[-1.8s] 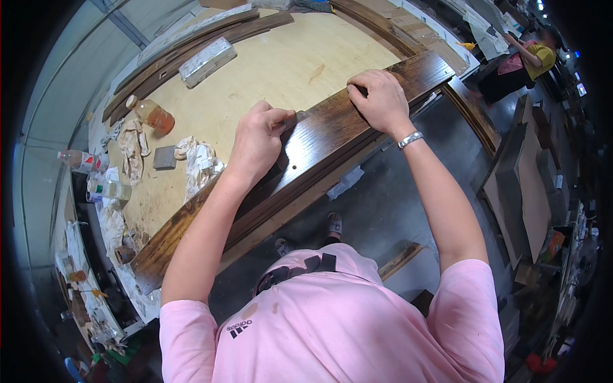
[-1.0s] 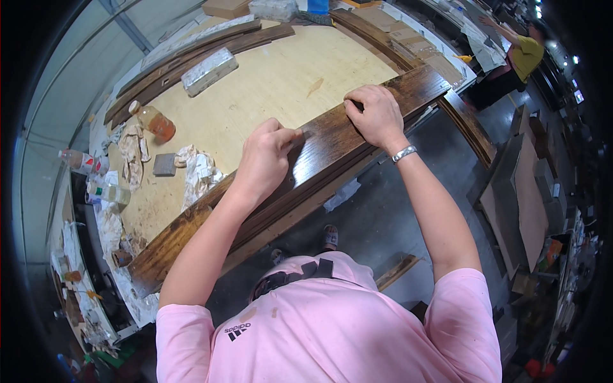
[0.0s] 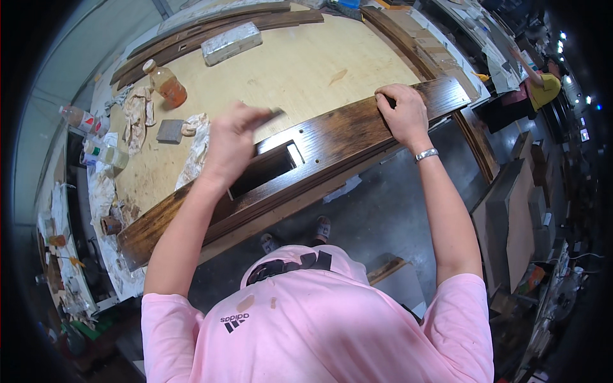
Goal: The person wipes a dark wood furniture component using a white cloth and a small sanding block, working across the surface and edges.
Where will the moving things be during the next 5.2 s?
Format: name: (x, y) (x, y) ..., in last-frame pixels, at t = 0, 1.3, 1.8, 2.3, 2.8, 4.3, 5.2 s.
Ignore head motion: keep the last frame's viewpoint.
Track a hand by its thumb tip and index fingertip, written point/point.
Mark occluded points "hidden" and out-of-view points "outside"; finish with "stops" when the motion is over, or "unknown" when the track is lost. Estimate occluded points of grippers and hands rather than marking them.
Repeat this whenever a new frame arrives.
small flat brown-grey sanding block: (271, 116) (282, 131) (185, 181) (191, 181) (186, 185) (184, 175) (187, 186)
left hand: (255, 120)/(267, 110) (268, 136)/(280, 127) (177, 183)/(180, 179) (183, 188)/(187, 176) (179, 190)/(181, 181) (178, 181)/(181, 170) (179, 192)/(179, 186)
right hand: (379, 96)/(380, 94) (384, 94)/(385, 93) (390, 96)/(389, 95) (245, 155)/(261, 140) (232, 166)/(263, 158) stops

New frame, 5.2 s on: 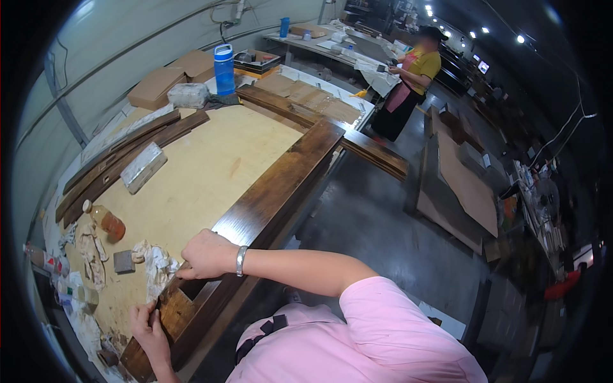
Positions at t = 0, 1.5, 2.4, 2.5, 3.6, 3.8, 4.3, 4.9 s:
dark wood board with rectangular cutout: (233, 235) (233, 235) (233, 235) (233, 235) (233, 235) (233, 235) (233, 235) (225, 250)
small flat brown-grey sanding block: (156, 305) (169, 300) (151, 341) (133, 344) (139, 342) (144, 334) (148, 348) (124, 357)
left hand: (153, 312)/(151, 308) (167, 308)/(167, 303) (150, 349)/(149, 345) (141, 350)/(138, 347) (139, 347)/(134, 339) (143, 341)/(138, 332) (150, 355)/(144, 345) (126, 364)/(120, 356)
right hand: (183, 277)/(203, 264) (184, 271)/(203, 258) (190, 266)/(206, 254) stops

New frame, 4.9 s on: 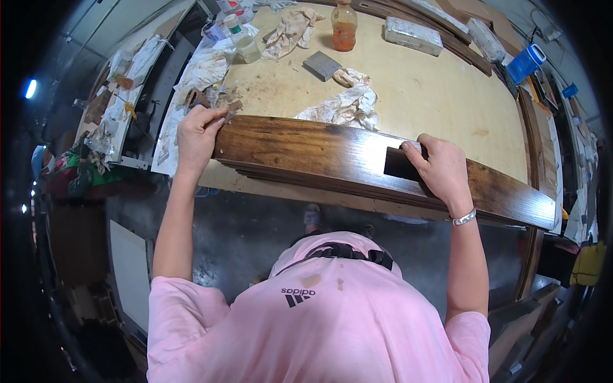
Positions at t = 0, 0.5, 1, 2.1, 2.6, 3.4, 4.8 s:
small flat brown-grey sanding block: (228, 115) (240, 125) (210, 137) (234, 93) (440, 130) (463, 133) (461, 137)
stained white cloth: (349, 103) (349, 103) (349, 103) (349, 103) (349, 103) (359, 172) (206, 113)
left hand: (220, 121)/(224, 110) (233, 132)/(238, 123) (206, 139)/(207, 136) (224, 109)/(224, 91) (346, 92)/(351, 79) (356, 160)/(377, 157) (217, 117)/(225, 87)
right hand: (405, 145)/(425, 157) (406, 147)/(426, 158) (413, 149)/(431, 158) (277, 129)/(284, 109) (429, 130)/(438, 126) (456, 136)/(458, 139) (457, 142)/(460, 146)

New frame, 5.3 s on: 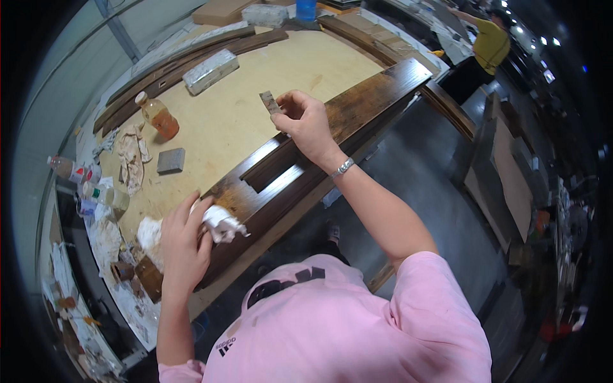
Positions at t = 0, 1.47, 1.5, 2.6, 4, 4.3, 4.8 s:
small flat brown-grey sanding block: (272, 107) (352, 72) (350, 74) (352, 69) (241, 165) (235, 153) hidden
stained white cloth: (196, 228) (238, 185) (231, 183) (205, 189) (221, 187) (230, 157) (190, 215)
left hand: (203, 233)/(207, 202) (238, 183)/(237, 159) (228, 190)/(226, 166) (205, 194)/(215, 189) (159, 292)/(153, 293) (152, 238)/(142, 225) (177, 231)/(175, 237)
right hand: (275, 116)/(275, 108) (353, 76)/(349, 72) (351, 77)/(346, 73) (354, 69)/(351, 68) (247, 178)/(237, 167) (240, 144)/(230, 140) (205, 205)/(206, 192)

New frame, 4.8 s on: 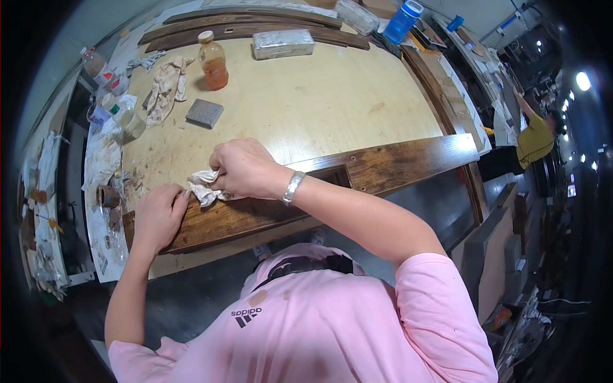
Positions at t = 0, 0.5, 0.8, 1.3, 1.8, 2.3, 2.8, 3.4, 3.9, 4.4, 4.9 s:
dark wood board with rectangular cutout: (340, 177) (340, 177) (340, 177) (340, 177) (340, 177) (337, 164) (329, 165) (331, 166) (370, 161) (409, 148) (417, 148)
stained white cloth: (208, 187) (322, 163) (425, 138) (396, 136) (467, 119) (457, 143) (445, 131) (491, 150) (455, 134) (458, 134) (459, 142)
left hand: (184, 194)/(179, 197) (173, 199)/(170, 201) (168, 198)/(166, 199) (153, 204)/(151, 205) (148, 204)/(147, 207) (138, 201)/(136, 207) (144, 197)/(139, 205) (154, 192)/(152, 183) (394, 189)/(401, 138) (396, 188)/(394, 138) (390, 187)/(394, 139)
right hand: (225, 181)/(231, 168) (327, 154)/(335, 151) (427, 129)/(425, 120) (405, 144)/(399, 134) (471, 124)/(472, 118) (461, 160)/(461, 153) (442, 143)/(439, 141) (498, 147)/(498, 149) (454, 137)/(455, 137) (455, 135)/(453, 133) (459, 141)/(460, 143)

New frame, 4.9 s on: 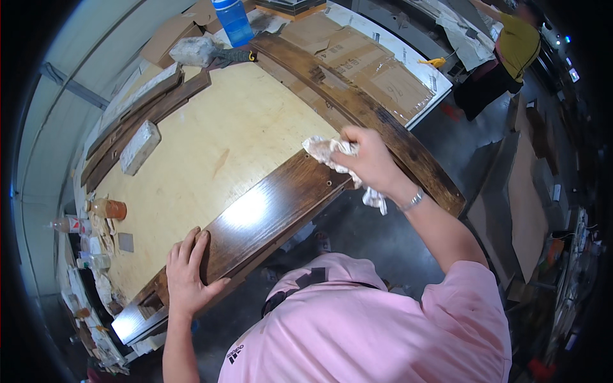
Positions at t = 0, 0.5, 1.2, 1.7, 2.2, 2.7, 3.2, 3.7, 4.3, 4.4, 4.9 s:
dark wood board with rectangular cutout: (218, 239) (216, 244) (219, 240) (155, 295) (154, 307) (158, 300) (161, 295) (131, 312) (148, 318) (158, 303) (167, 292)
stained white cloth: (333, 156) (327, 136) (400, 209) (174, 260) (144, 298) (131, 325) (133, 347) (139, 349) (150, 351) (154, 357) (186, 366)
left hand: (226, 281)/(202, 233) (228, 282)/(208, 233) (228, 274)/(210, 227) (201, 284)/(171, 262) (159, 306)/(142, 293) (124, 310)/(117, 304) (125, 346)/(125, 347) (127, 348)/(124, 344) (137, 350)/(132, 348) (140, 359)/(133, 360) (170, 370)/(169, 364)
right hand: (329, 155)/(340, 152) (324, 139)/(337, 135) (389, 211)/(398, 207) (239, 274)/(223, 224) (226, 279)/(190, 254) (234, 271)/(198, 249) (242, 265)/(200, 250) (194, 225)/(195, 217) (226, 273)/(182, 243) (223, 274)/(183, 245) (229, 268)/(182, 239)

